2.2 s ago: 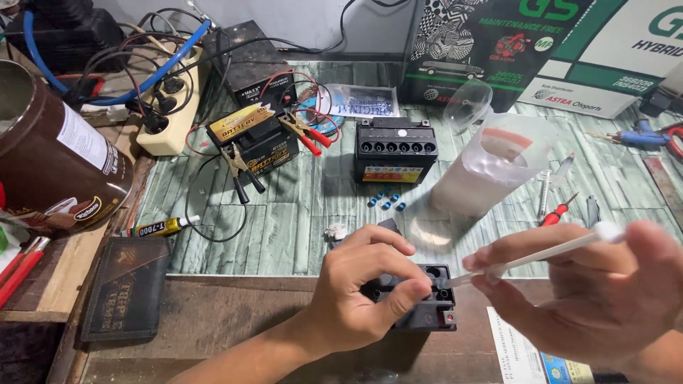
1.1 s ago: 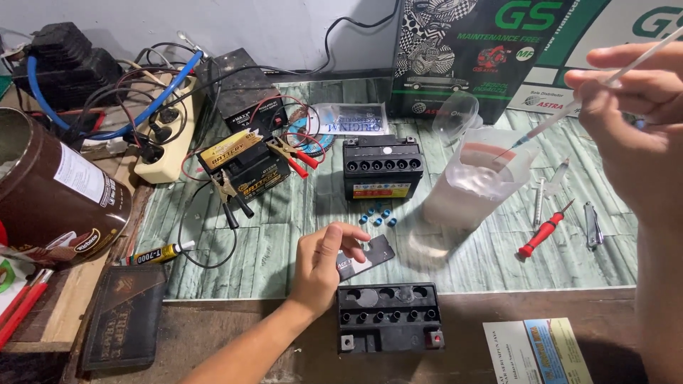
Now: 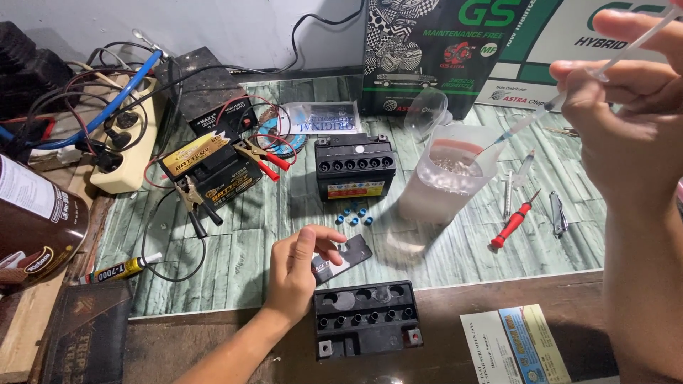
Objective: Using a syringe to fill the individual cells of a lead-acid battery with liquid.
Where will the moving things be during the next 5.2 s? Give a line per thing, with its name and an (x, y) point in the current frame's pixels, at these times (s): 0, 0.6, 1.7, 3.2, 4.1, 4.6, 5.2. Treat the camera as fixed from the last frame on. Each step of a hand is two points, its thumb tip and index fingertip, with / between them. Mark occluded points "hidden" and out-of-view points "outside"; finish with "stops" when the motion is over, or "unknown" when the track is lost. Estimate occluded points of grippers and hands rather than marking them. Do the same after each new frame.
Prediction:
thin clear syringe with white plunger and blue needle hub: (571, 93) (557, 106) (558, 209) (395, 305) stops
left hand: (308, 232)/(344, 244) (306, 231)/(344, 245) (297, 233)/(336, 245) (388, 320)/(384, 307) (395, 312)/(392, 308) (392, 308)/(389, 316) (396, 314)/(390, 316)
right hand: (582, 71)/(614, 21) (581, 84)/(589, 45) (582, 214)/(573, 194) (392, 322)/(401, 294) (394, 312)/(389, 300) (401, 299)/(400, 292) (404, 297)/(398, 279)

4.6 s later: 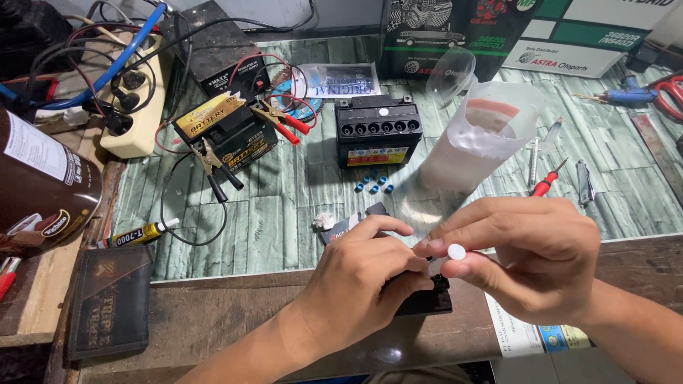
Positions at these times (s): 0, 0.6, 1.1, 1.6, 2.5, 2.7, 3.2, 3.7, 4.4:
thin clear syringe with white plunger and blue needle hub: (438, 265) (447, 266) (443, 268) (448, 274) (445, 265) (441, 261) (438, 257) (444, 264) (444, 264)
left hand: (427, 272)/(423, 280) (431, 278)/(422, 281) (428, 281)/(425, 272) (433, 281)/(426, 274) (435, 284)/(426, 271) (428, 276)/(424, 270) stops
right hand: (446, 261)/(443, 254) (459, 255)/(449, 238) (449, 289)/(419, 253) (431, 287)/(428, 272) (434, 279)/(428, 270) (437, 278)/(425, 271) (434, 275)/(426, 266) (429, 280)/(430, 269) (429, 284)/(430, 266)

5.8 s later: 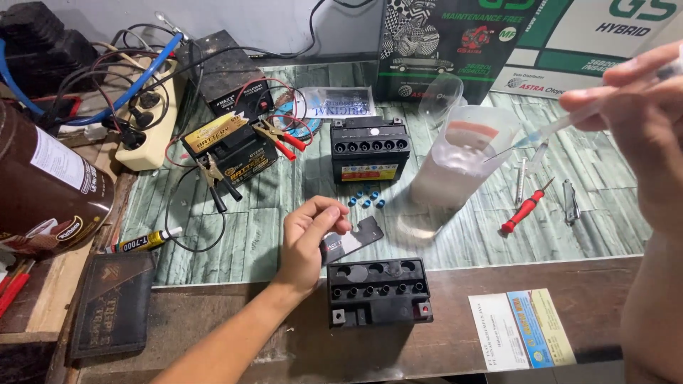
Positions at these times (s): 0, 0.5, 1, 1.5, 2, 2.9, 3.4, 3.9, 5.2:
thin clear syringe with white plunger and blue needle hub: (587, 110) (586, 71) (581, 73) (576, 76) (569, 77) (541, 95) (535, 215) (438, 273) (415, 275)
left hand: (333, 210)/(348, 214) (342, 215)/(354, 223) (343, 217)/(355, 225) (343, 217)/(355, 225) (344, 218)/(356, 226) (344, 218)/(356, 226) (343, 217)/(355, 225) (396, 277)/(398, 261) (408, 285)/(408, 285)
right hand: (628, 98)/(601, 86) (600, 48)/(613, 52) (592, 44)/(582, 64) (586, 45)/(582, 69) (575, 50)/(614, 33) (545, 78)/(598, 69) (557, 207)/(581, 180) (439, 282)/(466, 258) (426, 274)/(416, 266)

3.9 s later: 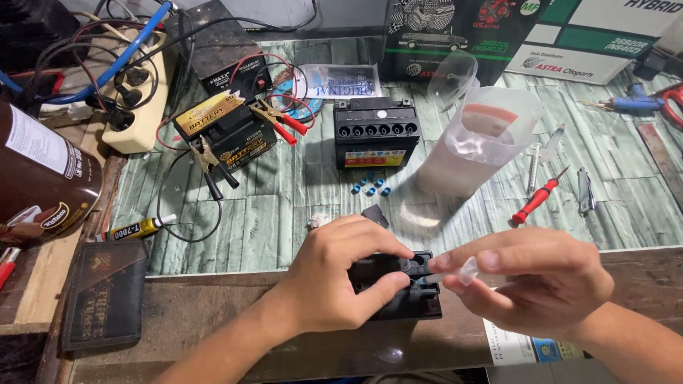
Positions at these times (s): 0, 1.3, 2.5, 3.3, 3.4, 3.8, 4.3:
thin clear syringe with white plunger and blue needle hub: (454, 274) (431, 277) (435, 278) (435, 279) (438, 283) stops
left hand: (407, 276)/(409, 258) (419, 284)/(418, 284) (421, 284)/(417, 284) (421, 291)/(416, 250) (423, 291)/(418, 251) (415, 286)/(417, 252) (409, 286)/(416, 251)
right hand: (454, 283)/(486, 259) (443, 277)/(431, 267) (441, 288)/(436, 221) (424, 287)/(435, 247) (420, 293)/(432, 248) (426, 291)/(427, 251) (421, 291)/(422, 257)

